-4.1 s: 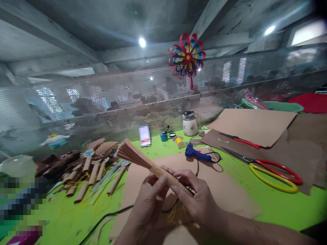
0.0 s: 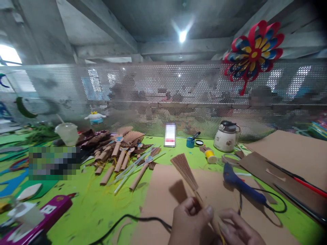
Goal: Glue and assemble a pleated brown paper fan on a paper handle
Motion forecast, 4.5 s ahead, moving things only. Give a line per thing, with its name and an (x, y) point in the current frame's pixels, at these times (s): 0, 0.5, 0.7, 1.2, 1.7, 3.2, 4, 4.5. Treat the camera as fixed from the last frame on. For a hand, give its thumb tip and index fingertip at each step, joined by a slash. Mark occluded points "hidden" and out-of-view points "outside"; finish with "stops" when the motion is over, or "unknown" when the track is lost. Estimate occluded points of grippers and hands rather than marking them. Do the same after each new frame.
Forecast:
pleated brown paper fan with handle and yellow string: (197, 195) (200, 197) (200, 199) (200, 200) (201, 197) (201, 197) (208, 202) (212, 207)
left hand: (214, 210)/(210, 199) (219, 212)/(215, 203) (217, 209)/(214, 203) (220, 211)/(217, 207) (220, 210)/(216, 202) (213, 206)/(211, 204) (222, 213)/(217, 211) (227, 216)/(222, 210)

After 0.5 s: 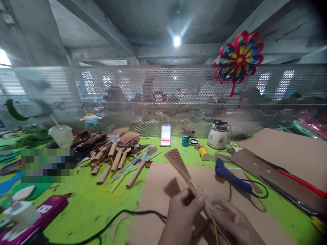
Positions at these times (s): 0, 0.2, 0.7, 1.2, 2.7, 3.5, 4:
pleated brown paper fan with handle and yellow string: (192, 188) (192, 189) (192, 190) (193, 187) (193, 188) (199, 192) (203, 195)
left hand: (208, 198)/(205, 193) (206, 196)/(205, 192) (209, 197)/(206, 195) (208, 195)/(206, 191) (203, 194)/(203, 195) (210, 199)/(207, 199) (215, 201)/(211, 197)

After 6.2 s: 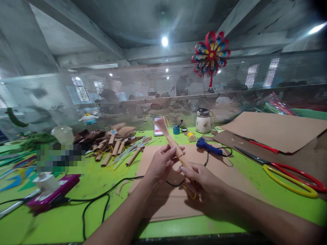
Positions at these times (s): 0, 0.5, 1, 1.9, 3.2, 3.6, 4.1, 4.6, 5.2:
right hand: (181, 170)/(185, 177) (182, 169)/(186, 173) (188, 167)/(190, 169) (181, 173)/(182, 182) (180, 170)/(183, 177) (180, 170)/(182, 172) (182, 168)/(184, 175) (185, 169)/(180, 176) (184, 169)/(178, 174)

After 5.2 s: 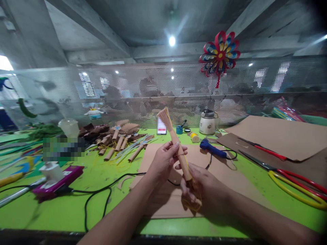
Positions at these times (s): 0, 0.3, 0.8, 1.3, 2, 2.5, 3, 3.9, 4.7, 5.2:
pleated brown paper fan with handle and yellow string: (177, 144) (178, 143) (177, 144) (164, 141) (167, 139) (171, 132) (179, 135) (181, 137) (180, 136) (188, 132)
left hand: (180, 144)/(181, 146) (179, 144)/(183, 146) (181, 145)/(184, 147) (166, 138)/(169, 141) (173, 141)/(173, 143) (176, 141)/(180, 145) (182, 150)/(182, 153) (183, 150)/(182, 155) (182, 156)/(182, 158) (185, 160)/(184, 171)
right hand: (187, 168)/(181, 173) (183, 173)/(181, 176) (184, 173)/(179, 176) (181, 179)/(176, 194) (186, 165)/(186, 160) (179, 157)/(176, 164) (185, 157)/(184, 165) (188, 156)/(185, 164) (184, 158)/(186, 165) (189, 151)/(190, 155)

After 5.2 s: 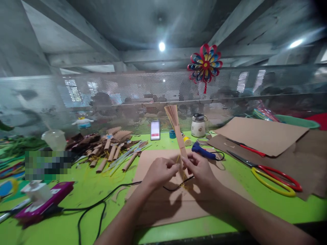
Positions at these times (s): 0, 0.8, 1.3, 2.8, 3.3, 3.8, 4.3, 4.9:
pleated brown paper fan with handle and yellow string: (180, 140) (169, 144) (167, 144) (158, 143) (115, 117) (166, 157) (172, 159) (160, 154)
left hand: (179, 167)/(178, 177) (173, 151)/(175, 149) (171, 149)/(173, 149) (161, 146)/(164, 145) (117, 120)/(132, 117) (169, 156)/(171, 157) (174, 158)/(176, 160) (163, 154)/(164, 158)
right hand: (182, 158)/(183, 160) (179, 165)/(178, 167) (180, 165)/(180, 170) (206, 217)/(201, 218) (206, 177)/(208, 185) (209, 161)/(209, 170) (200, 154)/(200, 150) (203, 151)/(199, 149)

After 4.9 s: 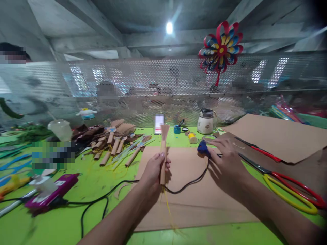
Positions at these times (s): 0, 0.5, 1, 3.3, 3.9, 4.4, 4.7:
pleated brown paper fan with handle and yellow string: (163, 154) (160, 162) (160, 159) (164, 167) stops
large darker brown paper sheet: (306, 167) (306, 167) (306, 167) hidden hidden (248, 244) outside
left hand: (166, 154)/(168, 158) (161, 154)/(160, 161) (156, 148)/(151, 157) (183, 178)/(182, 174) (194, 186)/(195, 172) (188, 175)/(195, 173) (183, 173)/(170, 145)
right hand: (210, 153)/(206, 150) (212, 152)/(207, 153) (246, 136)/(243, 137) unknown

